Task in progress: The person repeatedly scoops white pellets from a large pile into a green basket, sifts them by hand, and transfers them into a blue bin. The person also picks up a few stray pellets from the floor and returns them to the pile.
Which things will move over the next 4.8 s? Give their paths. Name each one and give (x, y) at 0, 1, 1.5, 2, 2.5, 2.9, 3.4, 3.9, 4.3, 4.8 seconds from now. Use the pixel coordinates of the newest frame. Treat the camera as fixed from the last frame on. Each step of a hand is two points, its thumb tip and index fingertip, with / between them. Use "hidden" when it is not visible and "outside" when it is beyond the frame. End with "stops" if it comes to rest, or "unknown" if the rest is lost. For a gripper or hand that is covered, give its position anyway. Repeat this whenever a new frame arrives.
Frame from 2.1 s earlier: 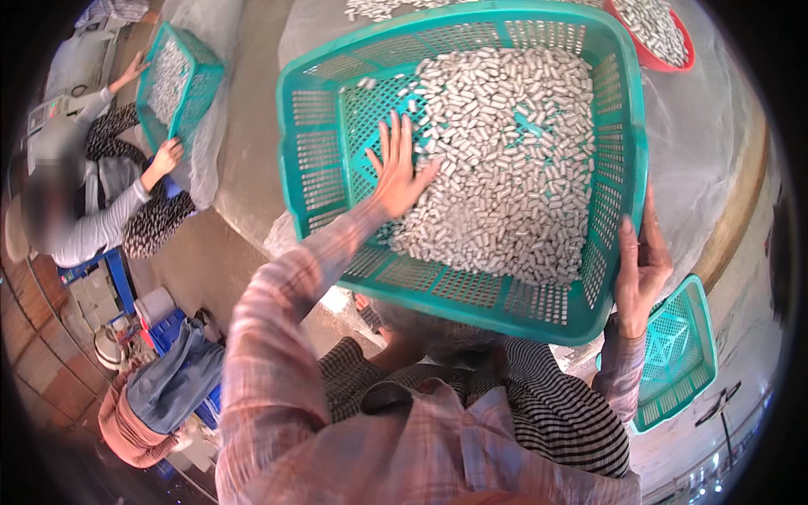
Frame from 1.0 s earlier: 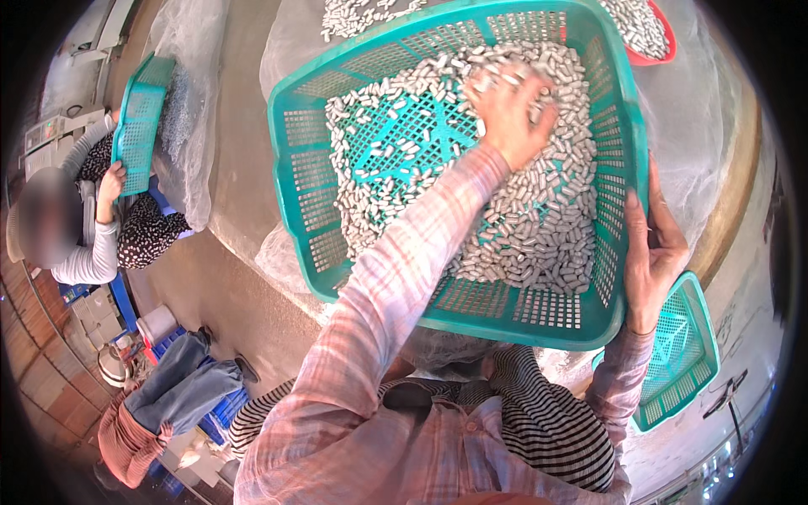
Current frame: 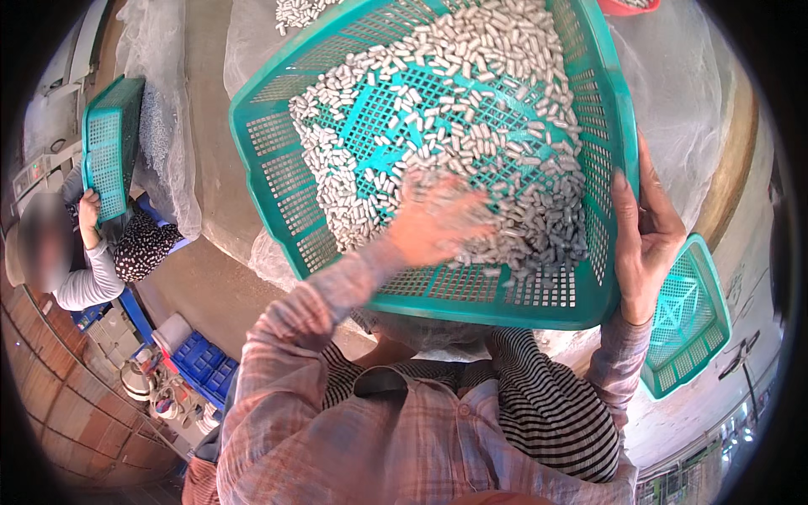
green plastic basket: (442, 149) (430, 173) (431, 157) (429, 157) (401, 170) (387, 365) outside (191, 443) (157, 413) (142, 388)
batch of white pellets: (461, 151) (443, 168) (435, 169) (441, 163) (439, 173) (503, 278) (389, 455) (199, 387) (156, 377) (141, 370)
left hand: (467, 224)/(483, 197) (442, 94)/(403, 61) (395, 184)/(395, 145) (455, 255)/(489, 223) (274, 276)/(250, 249) (273, 393)/(257, 365) (248, 476)/(238, 455) (222, 474)/(222, 466) (197, 454)/(203, 452) (172, 408)/(179, 408)
right hand: (619, 174)/(636, 132) (614, 183)/(628, 148) (611, 163)/(621, 136) (588, 174)/(601, 160) (592, 171)/(601, 176) (695, 345)/(702, 315) unknown

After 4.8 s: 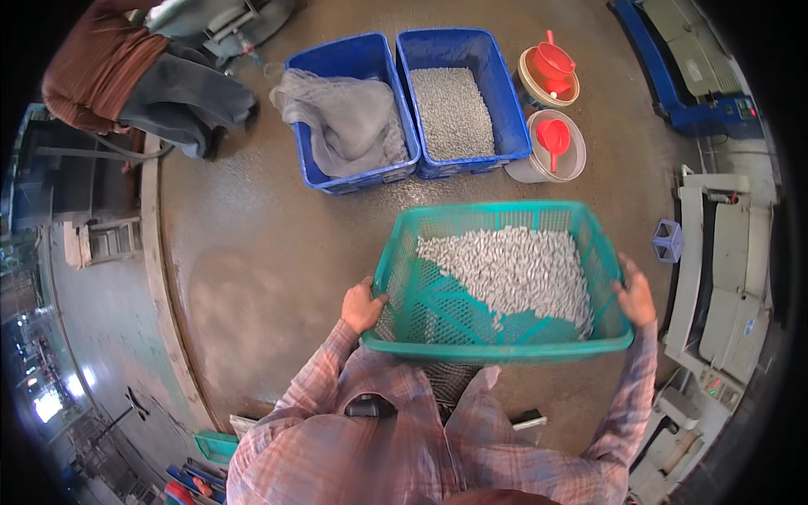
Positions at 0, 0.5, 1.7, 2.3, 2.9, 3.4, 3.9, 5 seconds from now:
green plastic basket: (499, 283) (534, 133) (523, 101) (519, 102) (342, 313) (396, 333) (396, 315) (401, 297)
batch of white pellets: (518, 271) (511, 118) (467, 120) hidden hidden hidden hidden hidden
left hand: (387, 294)/(378, 282) (483, 200)/(458, 187) (494, 171)/(477, 174) (468, 158)/(463, 159) (418, 368)/(420, 364) (453, 352)/(452, 351) (456, 342)/(454, 342) (456, 332)/(455, 327)
right hand: (616, 284)/(621, 257) (579, 70)/(570, 61) (518, 23)/(518, 21) (549, 26)/(546, 22) (523, 214)/(522, 212) (495, 182)/(499, 183) (507, 179)/(509, 178) (523, 197)/(526, 203)

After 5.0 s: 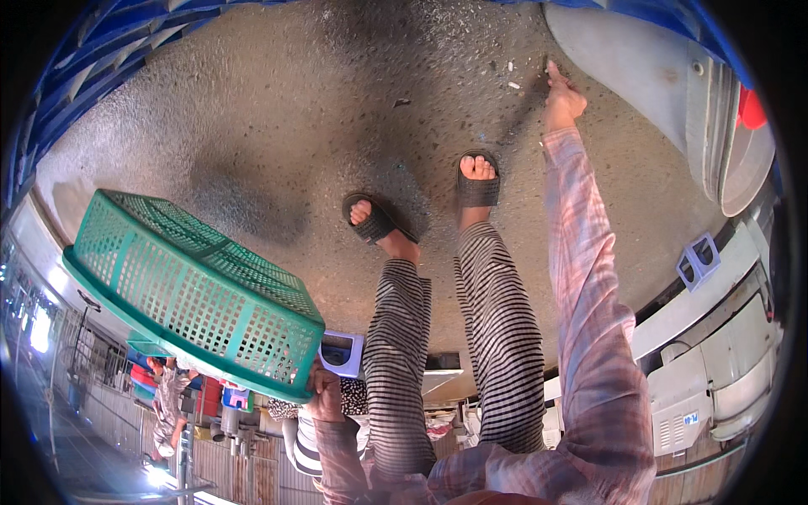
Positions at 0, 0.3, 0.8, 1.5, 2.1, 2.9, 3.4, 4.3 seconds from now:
green plastic basket: (196, 294) (208, 275) (208, 279) (274, 272) (208, 339) (178, 378) (156, 385) (293, 386)
left hand: (296, 366)/(299, 349) (299, 368)/(302, 366) (301, 367)/(305, 371) (344, 401)/(342, 398) (301, 434)/(301, 429) (196, 410)/(196, 404) (174, 404)/(177, 394) (268, 384)/(272, 381)
right hand: (551, 65)/(551, 79) (516, 63)/(527, 64) (516, 87)/(518, 79) unknown

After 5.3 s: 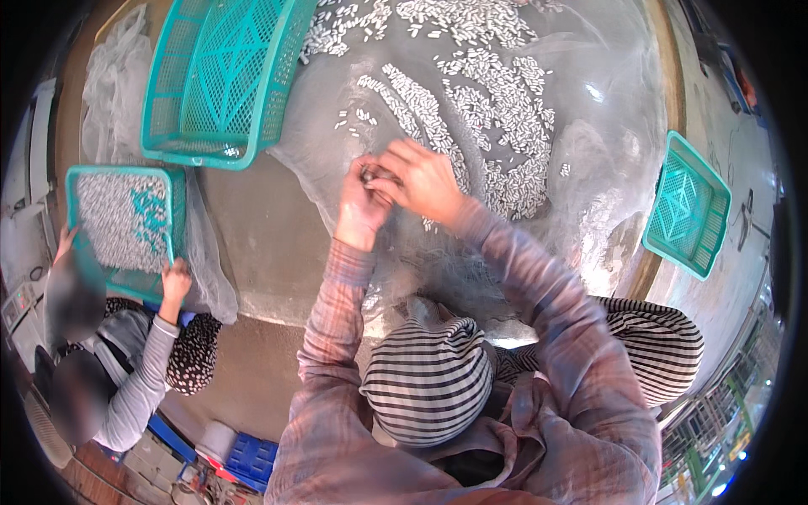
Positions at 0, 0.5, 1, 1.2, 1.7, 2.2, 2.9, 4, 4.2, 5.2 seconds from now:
green plastic basket: (225, 73) (225, 73) (225, 73) (225, 73) (225, 73) (241, 56) (405, 132) (500, 130) (500, 130) (461, 108)
red plastic scoop: outside outside outside outside outside outside outside (450, 23) (177, 68) (215, 194)
batch of white pellets: outside outside outside outside outside outside outside (504, 146) (504, 146) (474, 109)
left hand: (364, 149)/(375, 145) (293, 52)/(290, 29) (491, 69)/(491, 63) (492, 71)/(493, 65) (263, 26)/(250, 23) (263, 94)/(247, 86) (384, 279)/(397, 250) (427, 41)/(417, 29) (218, 123)/(210, 101) (337, 126)/(329, 100)
right hand: (377, 178)/(385, 164) (548, 64)/(546, 64) (513, 86)/(513, 83) (515, 88)/(514, 86) outside outside (594, 30)/(606, 40) (555, 116)/(535, 86) (582, 97)/(581, 48) (594, 110)/(590, 94)

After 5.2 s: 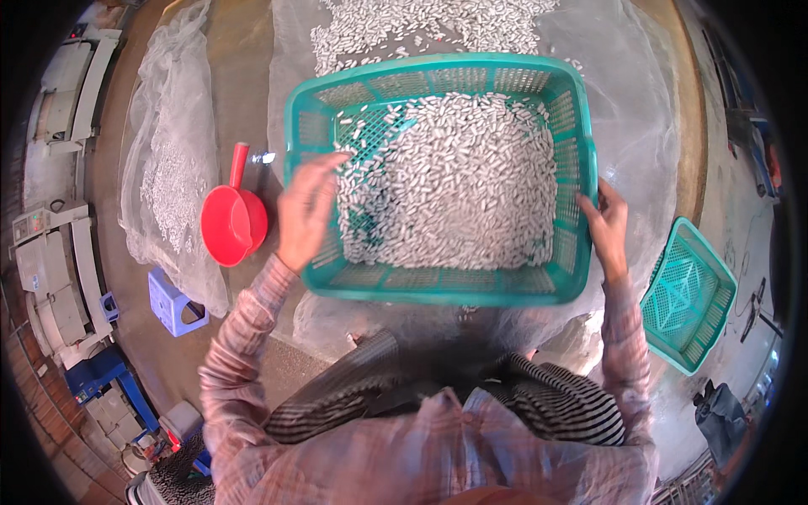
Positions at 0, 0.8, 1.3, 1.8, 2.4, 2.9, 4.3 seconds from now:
green plastic basket: (442, 181) (475, 214) (467, 227) (464, 234) (467, 236) (463, 234) (456, 227)
batch of white pellets: (454, 183) (458, 216) (466, 220) (460, 230) (462, 231) (457, 228) (457, 220)
left hand: (323, 182)/(324, 155) (487, 307)/(502, 287) (486, 110)/(513, 113) (503, 100)/(539, 101) (501, 90)/(533, 86) (434, 67)/(465, 69) (251, 78)/(231, 57)
right hand: (579, 196)/(580, 179) (599, 241)/(607, 218) (587, 265)/(592, 246) (589, 273)/(596, 255) (588, 275)/(595, 256) (595, 267)/(601, 249) (595, 258)/(602, 237)

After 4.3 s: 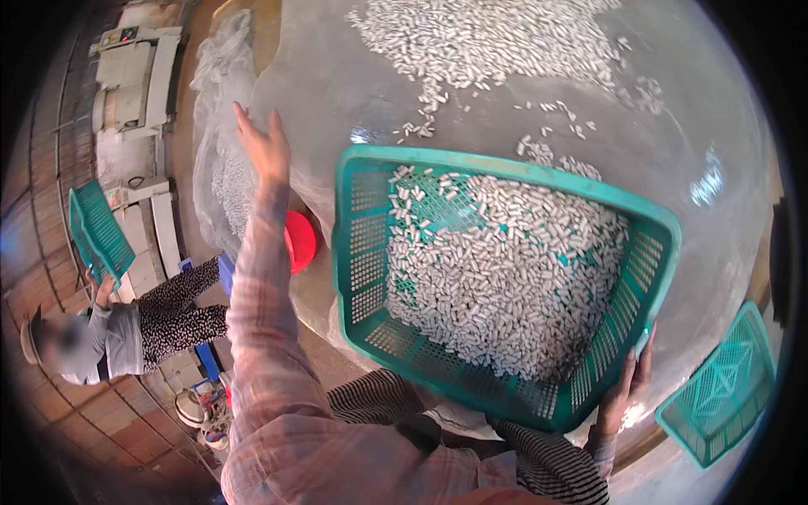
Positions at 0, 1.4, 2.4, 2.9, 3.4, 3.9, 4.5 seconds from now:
green plastic basket: (499, 280) (514, 329) (518, 309) (521, 310) (526, 307) (521, 307) (509, 308)
batch of white pellets: (502, 271) (535, 288) (532, 274) (531, 276) (532, 277) (522, 273) (503, 292)
left hand: (289, 117)/(265, 98) (521, 285)/(534, 250) (505, 307)/(526, 280) (495, 327)/(521, 302) (539, 360)/(561, 340) (522, 264)/(516, 221) (505, 277)/(517, 236)
right hand: (634, 351)/(653, 324) (638, 384)/(674, 341) (649, 387)/(684, 347) (648, 385)/(683, 350) (650, 378)/(685, 342) (655, 347)/(688, 310) (654, 357)/(681, 315)

